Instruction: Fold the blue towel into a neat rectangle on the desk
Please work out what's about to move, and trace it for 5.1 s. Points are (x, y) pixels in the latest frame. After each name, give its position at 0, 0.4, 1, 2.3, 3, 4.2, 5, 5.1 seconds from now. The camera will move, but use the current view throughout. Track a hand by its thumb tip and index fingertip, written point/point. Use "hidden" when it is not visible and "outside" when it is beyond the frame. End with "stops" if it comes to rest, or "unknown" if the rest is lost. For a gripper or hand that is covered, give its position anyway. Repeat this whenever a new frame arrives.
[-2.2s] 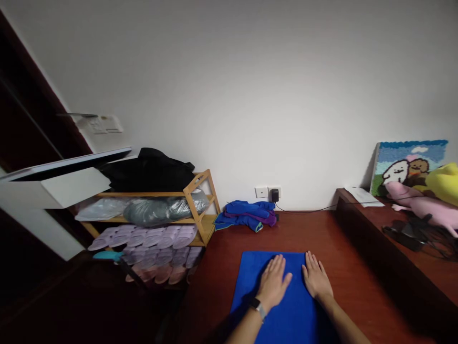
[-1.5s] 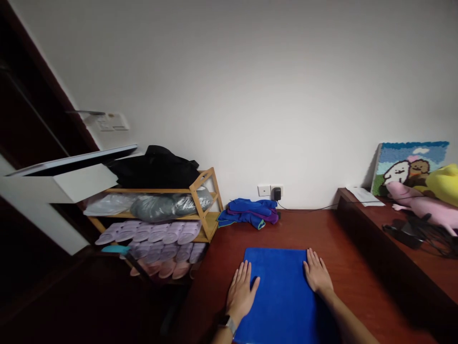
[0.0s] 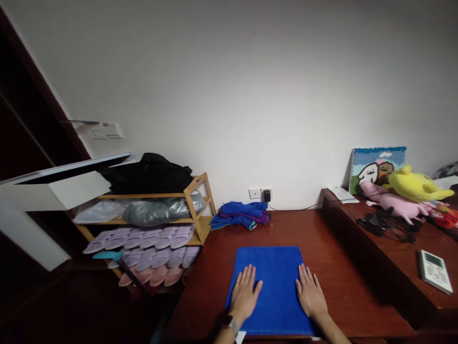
left hand: (261, 283)/(256, 267) (246, 281)/(240, 267) (281, 300)/(280, 278) (253, 301)/(252, 280) (295, 286)/(291, 269) (259, 251)/(253, 242) (283, 256)/(281, 244) (287, 254)/(285, 246)
right hand: (296, 281)/(299, 266) (295, 277)/(297, 263) (299, 302)/(300, 283) (300, 306)/(302, 288) (293, 261)/(295, 250) (290, 253)/(293, 244) stops

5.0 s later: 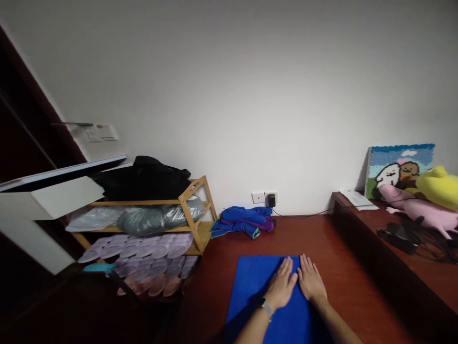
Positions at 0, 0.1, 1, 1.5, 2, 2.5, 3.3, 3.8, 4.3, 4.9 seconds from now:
left hand: (291, 274)/(288, 259) (296, 272)/(293, 260) (250, 267)/(243, 255) (287, 275)/(283, 258) (256, 269)/(252, 254) (280, 282)/(278, 262) (265, 304)/(259, 280) (255, 301)/(251, 280) (252, 320)/(251, 294) (247, 338)/(244, 308)

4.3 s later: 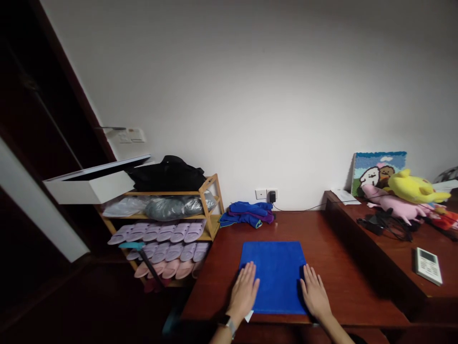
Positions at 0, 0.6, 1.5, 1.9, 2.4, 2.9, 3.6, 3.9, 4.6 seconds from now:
left hand: (258, 279)/(256, 263) (254, 293)/(250, 274) (245, 297)/(243, 277) (284, 279)/(282, 262) (254, 267)/(247, 255) (251, 269)/(245, 255) (284, 259)/(282, 244) (275, 256)/(271, 245) (255, 253)/(248, 244)
right hand: (301, 280)/(304, 267) (301, 291)/(305, 276) (297, 268)/(300, 257) (297, 268)/(300, 257) (297, 269)/(300, 258) (291, 252)/(295, 244) stops

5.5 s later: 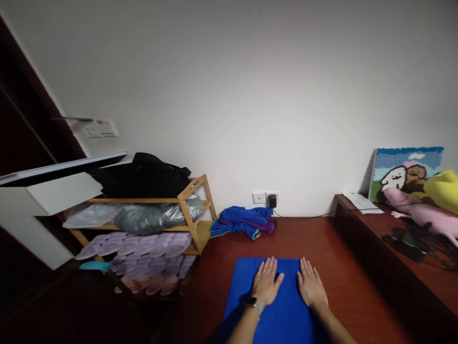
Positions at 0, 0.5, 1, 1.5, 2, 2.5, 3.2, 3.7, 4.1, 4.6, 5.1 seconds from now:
left hand: (280, 274)/(277, 259) (252, 266)/(247, 253) (287, 278)/(285, 262) (248, 264)/(242, 252) (289, 276)/(285, 260) (249, 265)/(244, 253) (264, 282)/(258, 265) (251, 286)/(244, 270) (252, 285)/(244, 268) (295, 302)/(290, 280) (246, 300)/(237, 281)
right hand: (298, 273)/(301, 260) (298, 273)/(302, 260) (298, 273)/(301, 260) (298, 272)/(302, 260) (298, 272)/(301, 260) (298, 272)/(302, 260) (298, 272)/(302, 259) (303, 277)/(305, 264) (302, 297)/(306, 280) (303, 299)/(305, 280) (304, 301)/(308, 283)

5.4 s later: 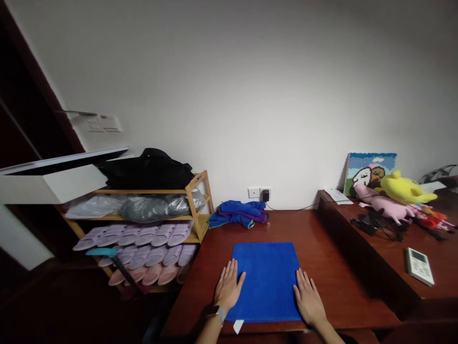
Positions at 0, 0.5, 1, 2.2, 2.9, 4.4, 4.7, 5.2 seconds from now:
left hand: (244, 274)/(237, 261) (295, 288)/(293, 269) (243, 287)/(235, 271) (250, 284)/(245, 268) (247, 286)/(242, 268) (245, 268)/(238, 256) (245, 269)/(238, 256) (275, 259)/(273, 247)
right hand: (294, 287)/(297, 272) (295, 290)/(296, 274) (295, 289)/(298, 274) (295, 302)/(297, 285) (288, 267)/(292, 257) (286, 255)/(290, 246) stops

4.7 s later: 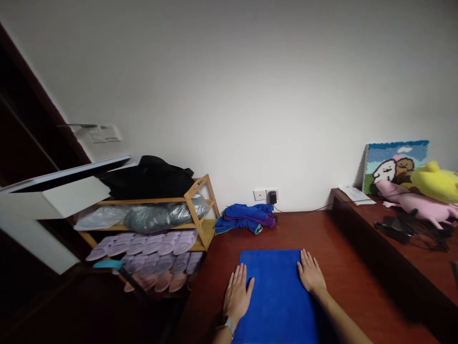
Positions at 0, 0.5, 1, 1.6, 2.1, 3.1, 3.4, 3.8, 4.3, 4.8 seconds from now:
left hand: (253, 280)/(246, 265) (287, 270)/(283, 254) (262, 262)/(255, 252) (278, 264)/(275, 253) (253, 262)/(249, 252) (250, 259)/(244, 250) (262, 262)/(259, 251) (277, 275)/(273, 260) (256, 288)/(249, 271) (258, 284)/(252, 268)

